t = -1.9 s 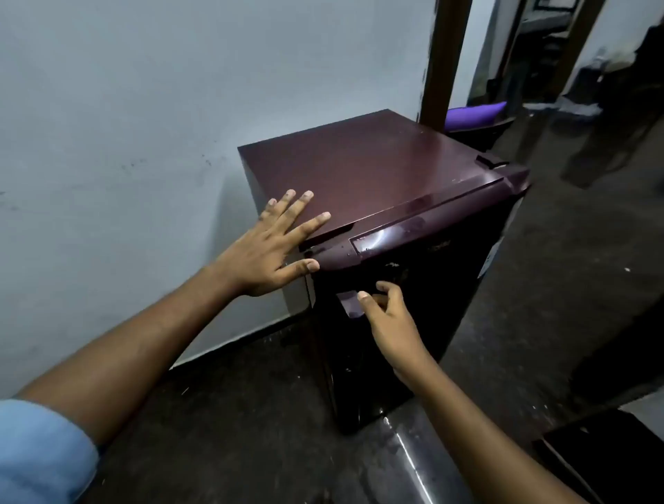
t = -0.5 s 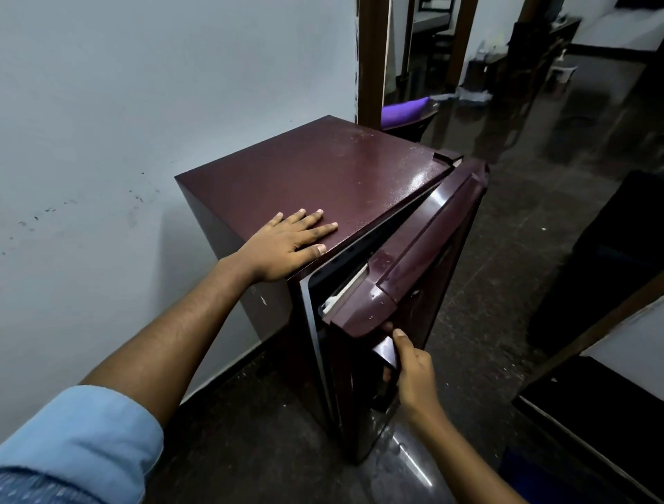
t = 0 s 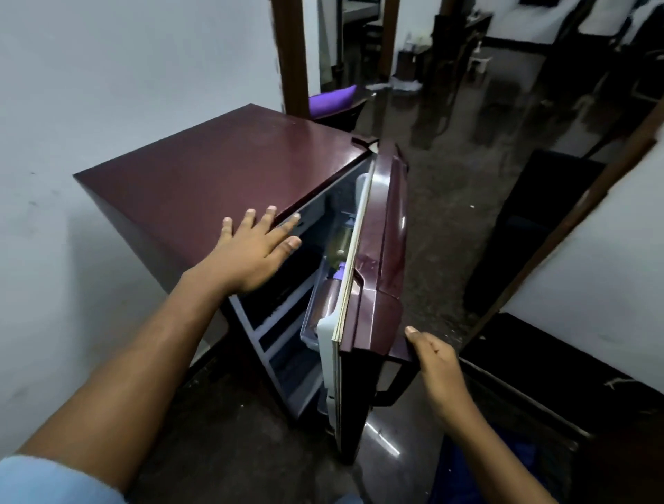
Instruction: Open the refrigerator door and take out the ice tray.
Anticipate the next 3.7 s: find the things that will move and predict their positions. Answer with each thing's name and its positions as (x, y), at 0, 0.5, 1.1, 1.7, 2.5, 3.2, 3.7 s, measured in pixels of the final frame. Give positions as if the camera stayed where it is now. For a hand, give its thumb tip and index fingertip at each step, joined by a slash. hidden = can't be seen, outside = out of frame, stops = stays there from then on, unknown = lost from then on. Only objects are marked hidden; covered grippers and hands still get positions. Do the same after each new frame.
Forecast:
maroon refrigerator door: (368, 291) (427, 306) (460, 303) (482, 289) (498, 268) stops
left hand: (294, 237)/(296, 213) (454, 271)/(470, 243) (524, 251)/(522, 225) (577, 222)/(558, 199) (605, 203)/(576, 174) (544, 244)/(533, 196) (350, 271)/(328, 258)
right hand: (406, 326)/(404, 353) (488, 328)/(494, 298) (507, 307)/(569, 258) (573, 255)/(611, 216) (596, 226)/(616, 180) (559, 236)/(608, 185) (383, 270)/(376, 234)

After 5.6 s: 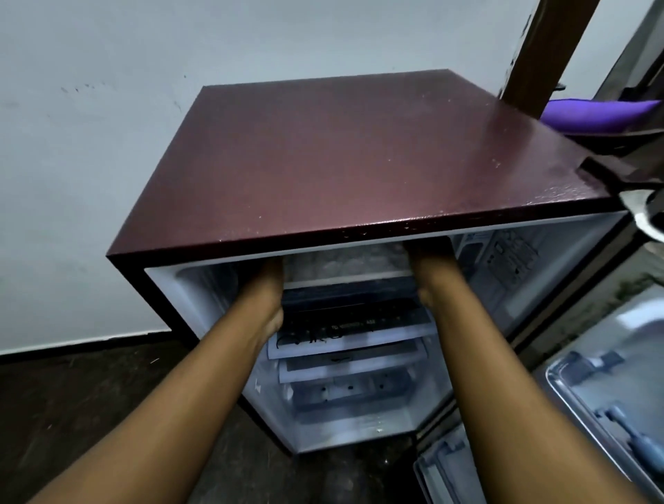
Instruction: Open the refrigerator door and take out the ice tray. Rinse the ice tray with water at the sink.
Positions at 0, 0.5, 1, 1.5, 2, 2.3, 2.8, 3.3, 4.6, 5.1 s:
white ice tray: (345, 266) (356, 333) (347, 404) (344, 481) outside hidden hidden hidden hidden hidden
left hand: (288, 251)/(308, 258) (274, 305)/(280, 304) (253, 331)/(244, 322) (255, 387)/(245, 345) (413, 495)/(430, 493) outside unknown
right hand: (407, 241)/(400, 239) (436, 305)/(435, 305) (478, 360)/(474, 371) (538, 490)/(499, 493) outside unknown

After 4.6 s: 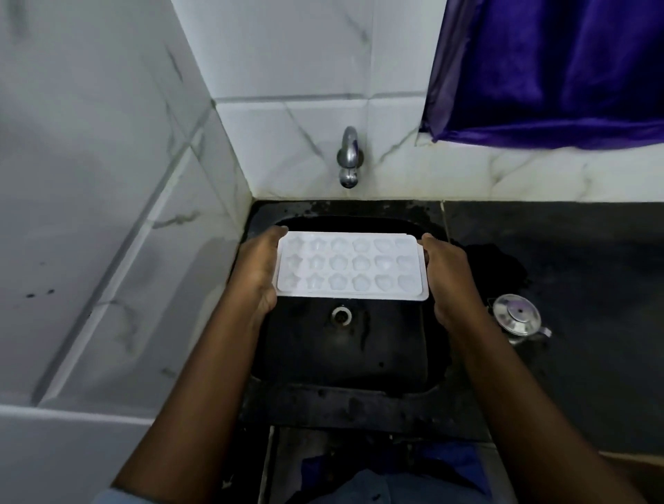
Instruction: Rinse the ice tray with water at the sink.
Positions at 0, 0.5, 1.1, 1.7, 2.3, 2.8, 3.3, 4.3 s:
white ice tray: (350, 266) (357, 243) (353, 235) (348, 229) (348, 222) (348, 217) (347, 212) (353, 228)
left hand: (288, 232)/(299, 239) (298, 218)/(306, 226) (296, 213)/(306, 218) (288, 208)/(300, 212) (282, 207)/(298, 207) (277, 211)/(290, 206) (270, 217)/(276, 213) (276, 221)/(289, 227)
right hand: (422, 238)/(406, 253) (422, 238)/(400, 228) (418, 231)/(393, 218) (411, 227)/(396, 204) (413, 223)/(406, 199) (414, 220)/(410, 195) (410, 212)/(414, 194) (423, 224)/(414, 206)

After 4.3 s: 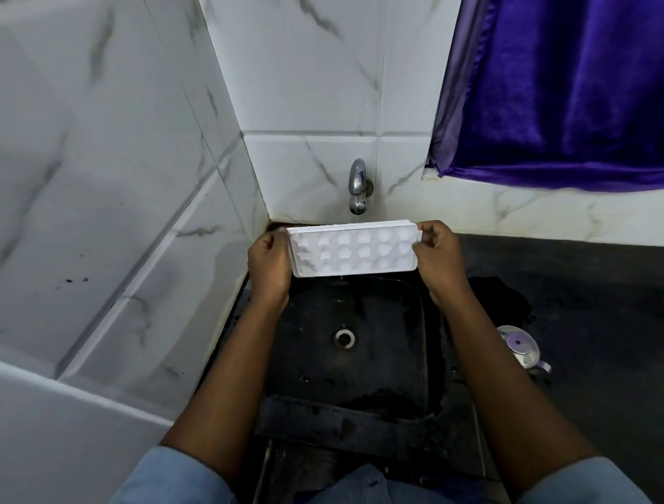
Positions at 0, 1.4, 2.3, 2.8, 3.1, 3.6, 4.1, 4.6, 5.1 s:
white ice tray: (354, 248) (331, 248) (328, 245) (338, 250) (348, 250) (376, 242) (391, 237) (342, 228) (310, 239)
left hand: (284, 237)/(295, 243) (277, 239)/(297, 239) (275, 237)/(295, 236) (280, 242)/(302, 244) (293, 238)/(316, 240) (322, 234)/(342, 235) (339, 227)/(361, 231) (290, 214)/(315, 218) (268, 234)/(287, 231)
right hand: (420, 249)/(412, 232) (355, 201)/(358, 205) (356, 206)/(358, 204) (381, 209)/(386, 228) (392, 227)/(387, 239) (421, 218)/(417, 226) (433, 220)/(431, 224) (388, 217)/(379, 210) (358, 231)/(349, 221)

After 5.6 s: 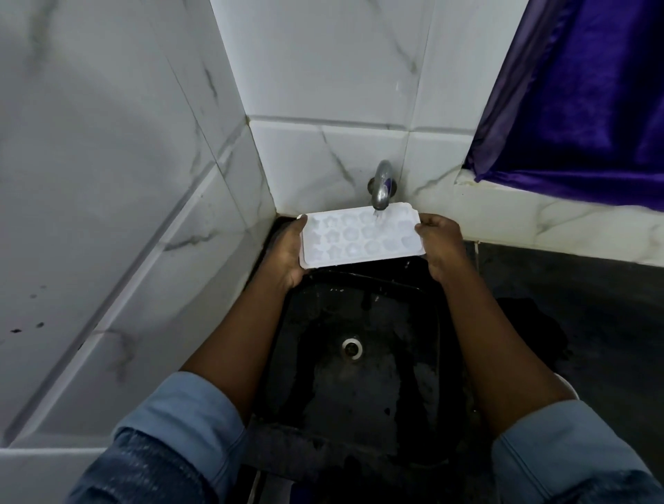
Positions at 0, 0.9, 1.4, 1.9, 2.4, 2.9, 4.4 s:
white ice tray: (361, 236) (388, 267) (342, 302) (356, 314) (354, 315) (359, 306) (358, 318)
left hand: (307, 217)/(326, 224) (330, 240)/(363, 251) (268, 286)/(317, 293) (271, 297)/(320, 308) (268, 299)/(320, 305) (273, 290)/(322, 299) (272, 293)/(320, 301)
right hand: (417, 229)/(409, 218) (451, 264)/(439, 253) (375, 289)/(394, 260) (300, 374)/(300, 315) (316, 347)/(339, 289) (293, 356)/(296, 303) (310, 346)/(317, 313)

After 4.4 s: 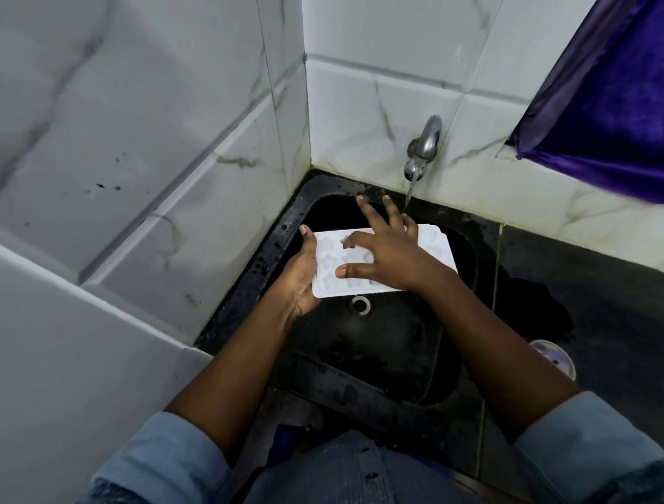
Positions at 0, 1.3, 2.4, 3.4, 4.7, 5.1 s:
white ice tray: (382, 261) (368, 255) (387, 278) (377, 282) (368, 278) (369, 278)
left hand: (307, 222)/(348, 242) (292, 217)/(340, 235) (306, 234)/(367, 254) (296, 241)/(353, 257) (288, 236)/(347, 252) (288, 235)/(347, 251)
right hand: (338, 270)/(345, 248) (415, 170)/(415, 175) (363, 265)/(346, 261) (378, 267)/(366, 262) (385, 265)/(371, 256) (383, 266)/(375, 260)

